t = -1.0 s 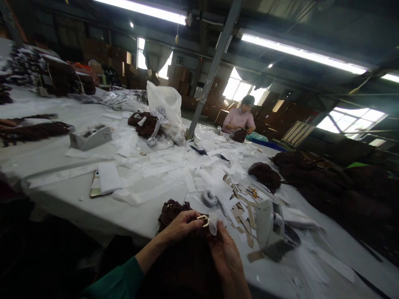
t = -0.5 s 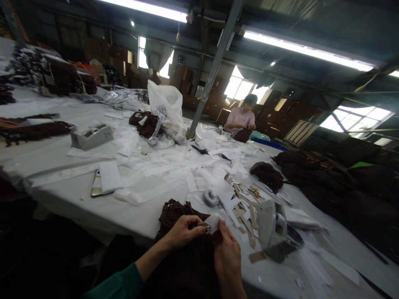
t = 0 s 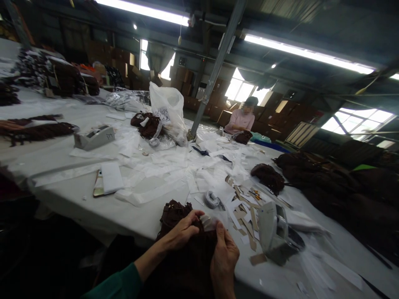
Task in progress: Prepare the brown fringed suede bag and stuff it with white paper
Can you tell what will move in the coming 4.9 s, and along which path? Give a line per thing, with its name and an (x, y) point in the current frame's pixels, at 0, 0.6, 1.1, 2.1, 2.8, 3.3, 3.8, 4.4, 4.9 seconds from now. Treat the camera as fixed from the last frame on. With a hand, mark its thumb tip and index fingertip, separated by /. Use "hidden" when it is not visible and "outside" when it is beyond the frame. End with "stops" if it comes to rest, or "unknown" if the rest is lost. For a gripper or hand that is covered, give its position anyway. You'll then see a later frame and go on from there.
brown fringed suede bag: (188, 261) (190, 259) (190, 259) (182, 249) (180, 251) (179, 250) (180, 249) (181, 242) (179, 243)
left hand: (198, 231)/(205, 215) (197, 226)/(199, 203) (194, 217)/(195, 201) (182, 206)/(184, 202) (180, 209)/(180, 201) (177, 213)/(180, 200) (178, 210)/(181, 193) (169, 214)/(174, 211) (174, 205)/(178, 209)
right hand: (218, 222)/(214, 219) (206, 220)/(204, 217) (203, 208)/(202, 206) (189, 203)/(187, 204) (183, 208)/(181, 214) (183, 209)/(181, 214) (185, 207)/(183, 208) (190, 200)/(189, 204) (182, 199)/(182, 201)

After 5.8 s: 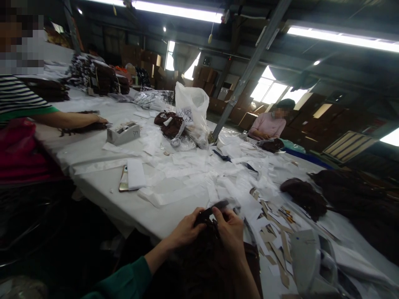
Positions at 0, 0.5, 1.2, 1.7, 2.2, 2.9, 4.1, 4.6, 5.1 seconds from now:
brown fringed suede bag: (209, 262) (214, 263) (214, 265) (219, 270) (224, 278) (221, 272) (219, 269) (220, 271) (223, 272)
left hand: (205, 225)/(208, 211) (199, 215)/(202, 208) (201, 221)/(205, 221) (202, 222)/(204, 219) (235, 232)/(225, 234) (224, 224)/(216, 228) (217, 215)/(217, 204) (217, 220)/(216, 223) (220, 232)/(218, 227)
right hand: (212, 206)/(211, 210) (201, 217)/(197, 215) (237, 221)/(230, 214) (252, 226)/(250, 225) (240, 221)/(234, 225) (228, 239)/(218, 224) (221, 213)/(218, 215) (220, 215)/(222, 219) (224, 222)/(221, 218)

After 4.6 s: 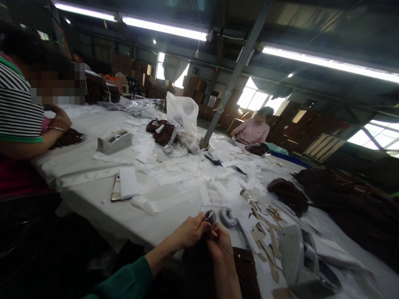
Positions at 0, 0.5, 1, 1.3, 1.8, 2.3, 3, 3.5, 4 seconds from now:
brown fringed suede bag: (213, 269) (216, 270) (217, 276) (219, 277) (226, 294) (223, 290) (225, 288) (229, 289) (231, 289)
left hand: (209, 221)/(208, 224) (212, 232)/(210, 228) (214, 234)/(209, 229) (217, 234)/(214, 233) (212, 239)/(214, 240) (210, 236)/(211, 243) (211, 242)/(212, 244) (215, 244)/(213, 245) (215, 240)/(213, 241)
right hand: (212, 216)/(213, 220) (215, 222)/(213, 219) (218, 225)/(216, 224) (219, 226)/(217, 223) (222, 232)/(219, 230) (217, 236)/(216, 228) (216, 238)/(213, 232) (223, 239)/(216, 232) (270, 243)/(265, 239)

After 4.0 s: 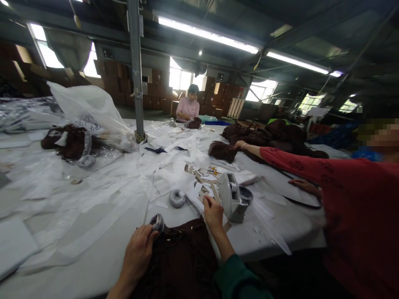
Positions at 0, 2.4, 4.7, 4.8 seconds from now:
brown fringed suede bag: (178, 262) (165, 261) (152, 245) (164, 253)
small cardboard strip: hidden (210, 192) (147, 222) (148, 223)
left hand: (155, 231)/(156, 231) (119, 219)/(130, 225) (121, 220)/(129, 225) (125, 220)/(132, 224)
right hand: (203, 199)/(201, 197) (213, 199)/(214, 201) (148, 228)/(151, 237) (150, 227)/(150, 236)

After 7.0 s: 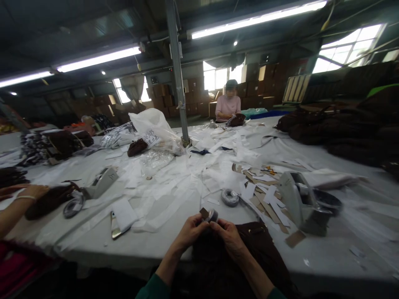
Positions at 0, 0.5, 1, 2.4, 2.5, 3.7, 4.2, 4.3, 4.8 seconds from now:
brown fringed suede bag: (231, 262) (222, 263) (216, 265) (207, 257) (206, 257) (196, 244) (200, 243) (198, 244) (196, 246)
small cardboard strip: (206, 214) (200, 215) (199, 216) (196, 216) (196, 215) (196, 202) (201, 206) (200, 205) (199, 199)
left hand: (211, 221)/(214, 217) (205, 219)/(207, 225) (203, 218)/(199, 230) (200, 222)/(197, 231) (201, 218)/(197, 227) (193, 197)/(197, 204) (195, 195)/(199, 203) (196, 196)/(199, 205) (201, 204)/(202, 205)
right hand: (212, 221)/(207, 222) (206, 221)/(206, 228) (205, 222)/(207, 224) (205, 223)/(198, 212) (204, 220)/(197, 210) (199, 205)/(193, 201) (200, 207)/(196, 204) (200, 206)/(197, 202) (203, 204)/(198, 195)

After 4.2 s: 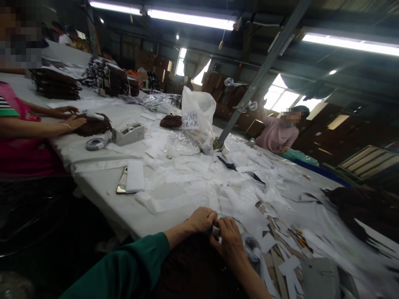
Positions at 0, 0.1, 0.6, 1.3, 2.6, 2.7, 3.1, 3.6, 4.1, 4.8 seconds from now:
brown fringed suede bag: (197, 269) (194, 269) (193, 271) (191, 270) (185, 268) (185, 267) (185, 268) (186, 264) stops
small cardboard strip: (216, 230) (216, 229) (219, 222) (220, 221) (208, 216) (209, 217) (211, 221) (209, 215) (205, 209) (206, 211)
left hand: (215, 212)/(214, 224) (217, 215)/(214, 226) (220, 230)/(218, 230) (215, 227)/(215, 229) (210, 226)/(211, 229) (210, 226)/(211, 228) (211, 228)/(213, 229) (209, 217)/(205, 222) (203, 208)/(205, 213) (205, 208)/(205, 214)
right hand: (215, 230)/(213, 225) (216, 229)/(215, 224) (222, 231)/(222, 217) (225, 223)/(222, 214) (214, 227)/(208, 220) (214, 228)/(207, 219) (217, 221)/(211, 219) (217, 222)/(208, 215) (214, 221)/(217, 211) (207, 218)/(204, 219)

